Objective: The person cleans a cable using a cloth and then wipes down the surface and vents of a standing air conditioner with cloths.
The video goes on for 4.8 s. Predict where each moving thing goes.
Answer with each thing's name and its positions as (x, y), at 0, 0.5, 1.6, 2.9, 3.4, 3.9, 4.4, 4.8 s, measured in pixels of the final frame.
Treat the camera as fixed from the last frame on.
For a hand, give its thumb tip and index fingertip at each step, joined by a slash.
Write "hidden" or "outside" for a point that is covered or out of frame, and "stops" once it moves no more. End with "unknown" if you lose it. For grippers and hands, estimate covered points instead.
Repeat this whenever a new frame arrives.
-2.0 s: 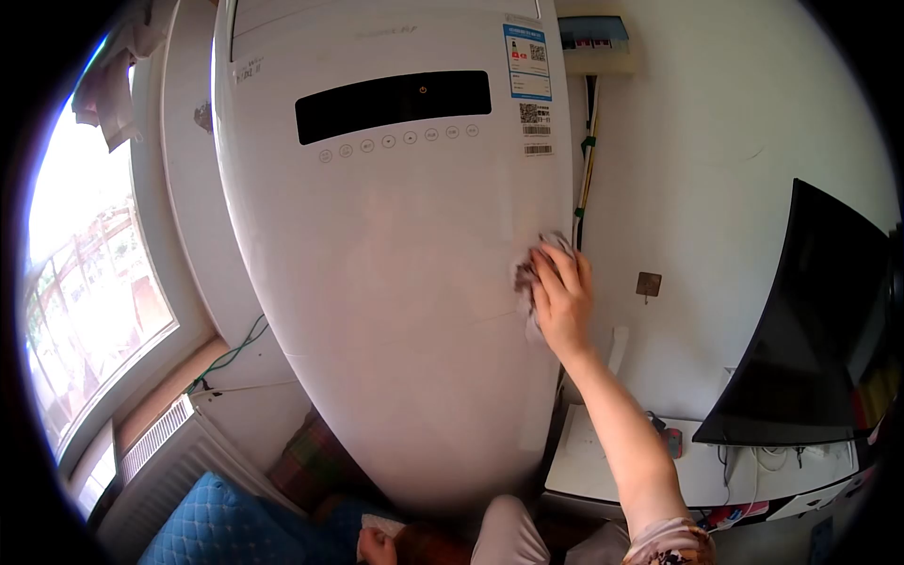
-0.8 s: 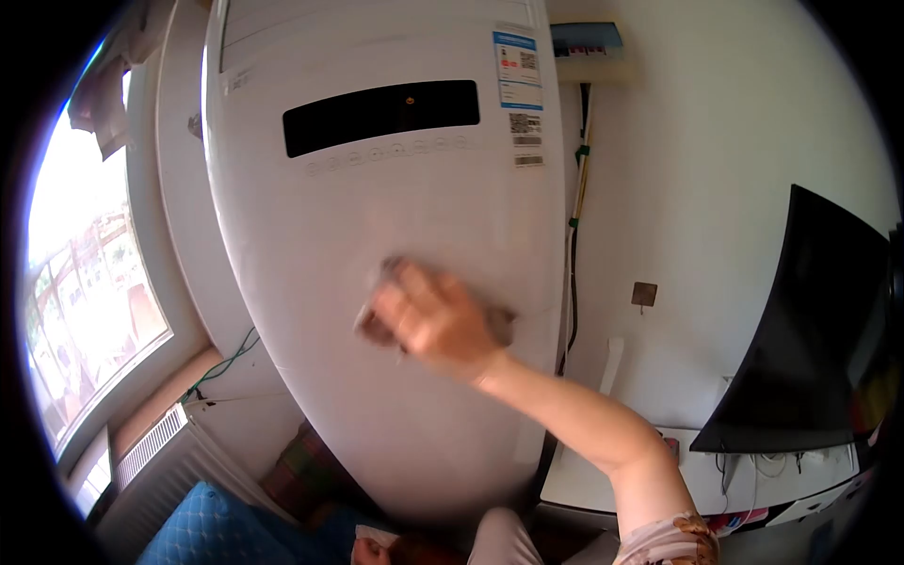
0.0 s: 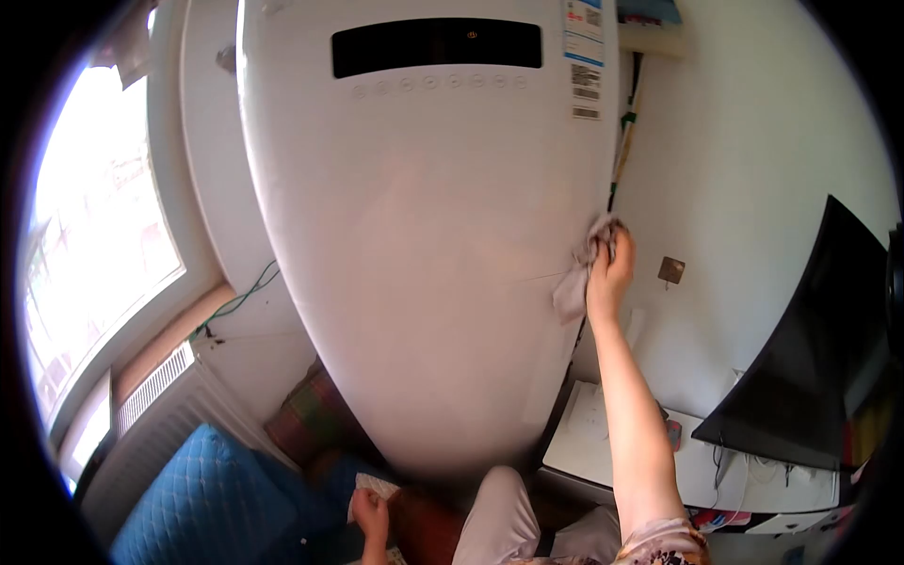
grey cleaning cloth: (588, 264) (498, 295) (423, 431) (518, 348) (564, 258) (474, 266) (314, 327) (389, 339)
left hand: (378, 500)/(373, 497) (379, 498)/(374, 495) (391, 505)/(388, 497) (394, 501)/(388, 470) (363, 519)/(358, 511) stops
right hand: (602, 243)/(613, 228) (504, 298)/(504, 277) (428, 401)/(419, 389) (522, 350)/(540, 310) (569, 261)/(585, 236) (493, 279)/(492, 244) (332, 340)/(310, 329) (402, 341)/(387, 327)

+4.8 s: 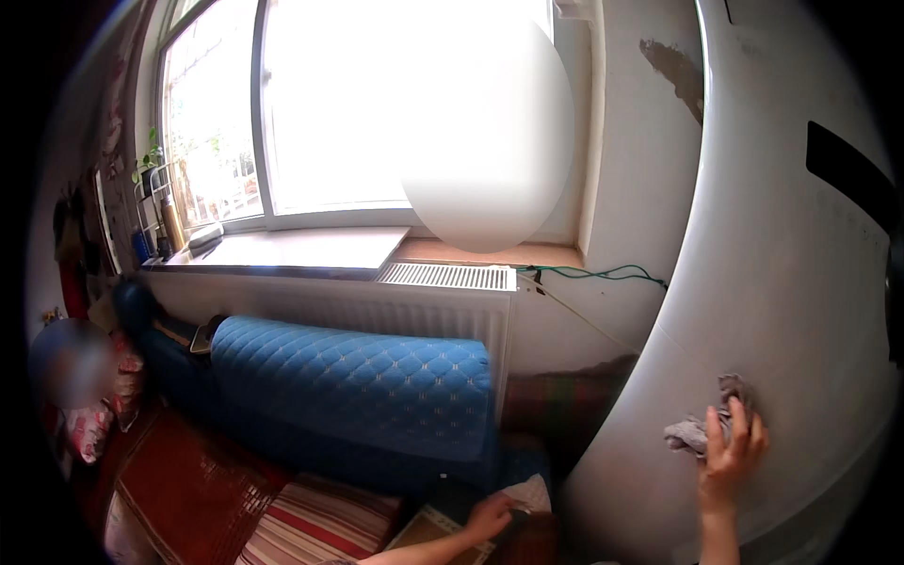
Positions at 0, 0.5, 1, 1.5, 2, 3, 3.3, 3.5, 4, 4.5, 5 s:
grey cleaning cloth: (709, 421) (825, 471) (807, 426) (757, 366) (711, 311) (818, 246) (820, 249) (812, 251) (793, 255) (785, 259) (776, 259)
small crumpled white wipe: hidden hidden hidden hidden hidden (559, 416) (587, 375) (599, 367) (622, 336) (645, 328) (625, 368)
left hand: (508, 513)/(511, 505) (510, 510)/(512, 500) (515, 487)/(512, 481) (509, 484)/(510, 478) (507, 485)/(509, 478) (558, 426)/(558, 417) (582, 389)/(584, 375) (595, 377)/(599, 366) (619, 330)/(624, 323) (645, 329)/(645, 326) (623, 366)/(627, 362)
right hand: (716, 430)/(717, 410) (830, 465)/(852, 452) (796, 422)/(832, 403) (766, 368)/(779, 340) (732, 321)/(722, 287) (834, 247)/(809, 208) (828, 245)/(814, 208) (818, 245)/(803, 210) (798, 252)/(783, 220) (789, 256)/(775, 224) (780, 258)/(766, 227)

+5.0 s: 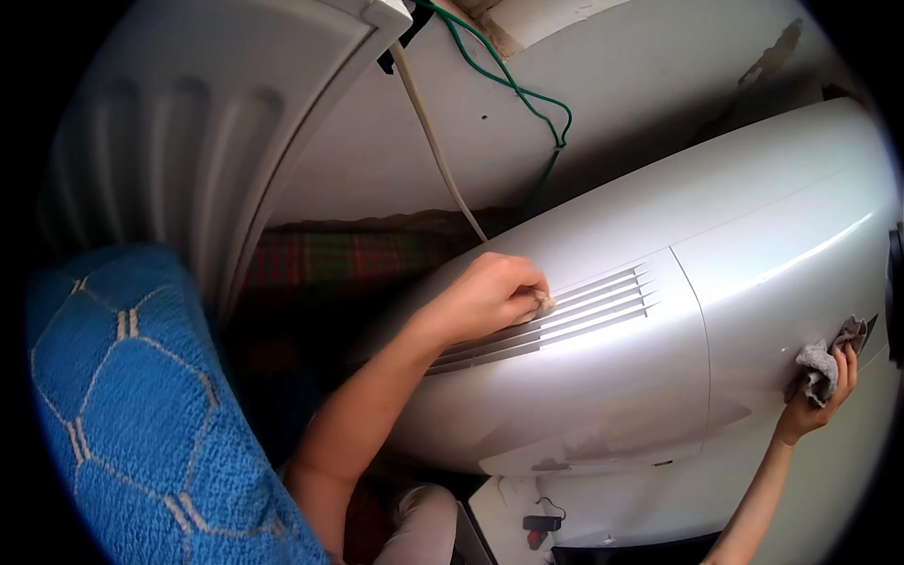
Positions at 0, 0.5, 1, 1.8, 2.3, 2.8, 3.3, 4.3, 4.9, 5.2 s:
grey cleaning cloth: (823, 364) (822, 364) (820, 362) (818, 358) (816, 356) (813, 358) (806, 357) (786, 356) (778, 350) (777, 353)
small crumpled white wipe: (538, 304) (568, 286) (428, 338) (618, 267) (465, 296) (524, 289) (564, 310) (597, 290) (413, 348) (404, 314)
left hand: (536, 300)/(544, 294) (568, 287)/(563, 283) (433, 335)/(433, 331) (613, 262)/(617, 257) (463, 288)/(464, 275) (523, 283)/(541, 259) (567, 298)/(570, 292) (597, 285)/(598, 280) (409, 346)/(412, 340) (399, 311)/(399, 290)
right hand: (824, 365)/(842, 346) (822, 362)/(841, 345) (819, 359)/(840, 343) (818, 353)/(838, 340) (816, 350)/(839, 341) (812, 349)/(837, 340) (798, 343)/(833, 339) (796, 343)/(830, 337) (787, 346)/(821, 341) (785, 348)/(820, 337)

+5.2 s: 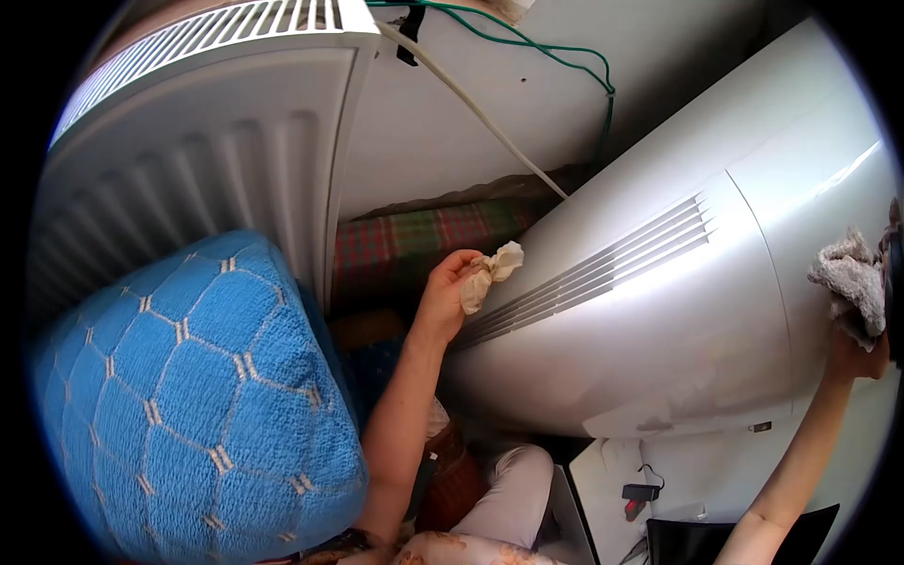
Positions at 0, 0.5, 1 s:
small crumpled white wipe: (487, 274) (555, 273) (548, 310)
left hand: (482, 271)/(481, 253) (553, 264)/(563, 250) (554, 295)/(555, 289)

